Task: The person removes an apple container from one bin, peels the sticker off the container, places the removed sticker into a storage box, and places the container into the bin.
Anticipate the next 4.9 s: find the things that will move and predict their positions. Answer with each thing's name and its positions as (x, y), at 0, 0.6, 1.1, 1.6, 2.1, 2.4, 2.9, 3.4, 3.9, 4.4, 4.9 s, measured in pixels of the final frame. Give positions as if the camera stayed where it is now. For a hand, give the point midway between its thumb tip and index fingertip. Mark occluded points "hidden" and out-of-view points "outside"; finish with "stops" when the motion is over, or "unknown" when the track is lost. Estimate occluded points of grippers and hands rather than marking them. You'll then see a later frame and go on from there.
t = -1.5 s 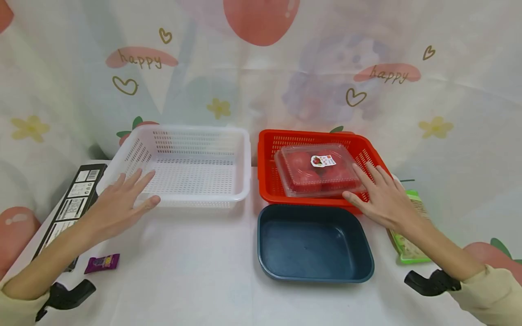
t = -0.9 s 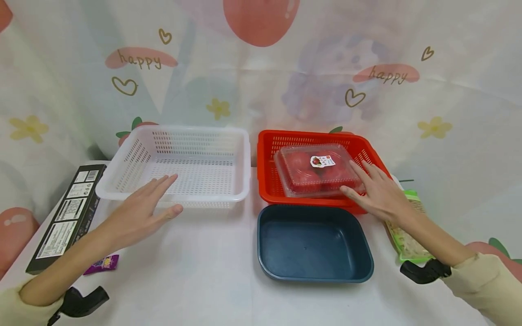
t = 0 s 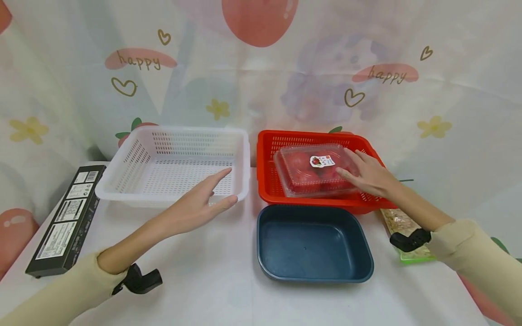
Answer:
left hand: (244, 183) (278, 175) (284, 174) (280, 172) stops
right hand: (350, 161) (347, 155) (343, 155) (345, 153) (341, 161) (342, 161) (344, 163) (351, 165) (360, 157) (365, 149) (360, 148)

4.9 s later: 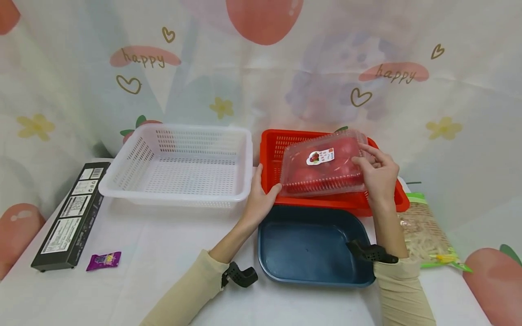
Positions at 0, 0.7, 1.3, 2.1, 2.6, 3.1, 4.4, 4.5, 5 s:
clear plastic apple container: (323, 164) (325, 162) (327, 157) (327, 152) (312, 156) (295, 159) (228, 202) (220, 207) (180, 235)
white fruit label sticker: (321, 157) (321, 155) (325, 148) (330, 142) (314, 144) (298, 147) (232, 190) (226, 195) (184, 223)
left hand: (280, 174) (281, 173) (281, 172) (286, 164) (270, 146) (258, 140) (193, 186) (186, 191) (148, 220)
right hand: (366, 149) (369, 148) (377, 145) (384, 141) (371, 143) (353, 148) (287, 204) (281, 210) (240, 241)

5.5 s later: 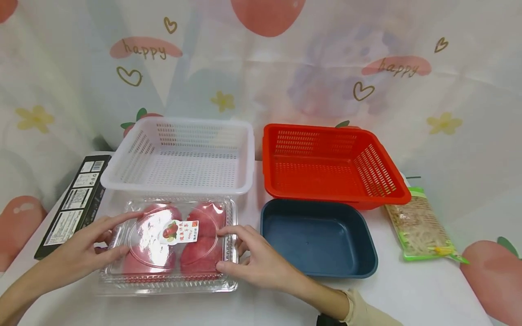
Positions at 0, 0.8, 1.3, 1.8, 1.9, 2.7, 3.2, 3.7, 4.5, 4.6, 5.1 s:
left hand: (145, 232) (151, 213) (165, 202) stops
right hand: (227, 249) (229, 246) (229, 246) (207, 236) (197, 233) (184, 243) (180, 242) (183, 244) (182, 230) stops

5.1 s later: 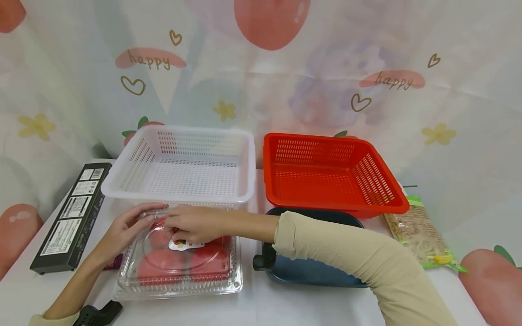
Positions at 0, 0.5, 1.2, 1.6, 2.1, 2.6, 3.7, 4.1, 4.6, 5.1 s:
white fruit label sticker: (185, 243) (183, 240) (178, 235) (184, 234) (199, 237) (232, 234) (303, 242) (301, 245) stops
right hand: (182, 239) (183, 237) (184, 228) (185, 230) (199, 234) (236, 232) (304, 240) stops

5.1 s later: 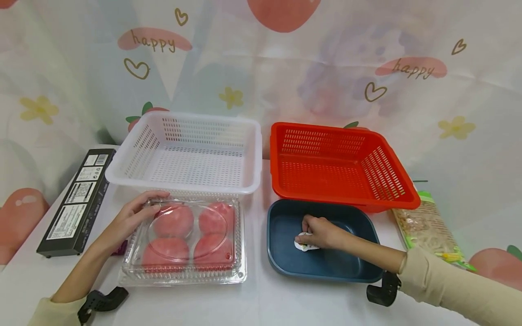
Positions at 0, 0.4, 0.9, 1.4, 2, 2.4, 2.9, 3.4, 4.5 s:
right hand: (309, 237) (308, 239) (313, 242) (318, 243) (320, 244) (322, 246) (328, 248) (329, 246) (280, 226)

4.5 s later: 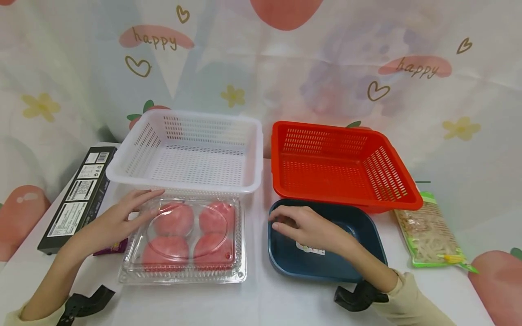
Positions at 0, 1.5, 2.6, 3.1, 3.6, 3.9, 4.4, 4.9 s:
clear plastic apple container: (187, 238) (191, 220) (197, 168) (193, 132) (192, 131) (193, 138) (194, 141) (197, 148)
left hand: (170, 202) (143, 190) (148, 153) (151, 112) (159, 111) (163, 117) (168, 122) (174, 129)
right hand: (281, 226) (264, 202) (264, 160) (255, 120) (245, 120) (243, 124) (239, 130) (239, 135)

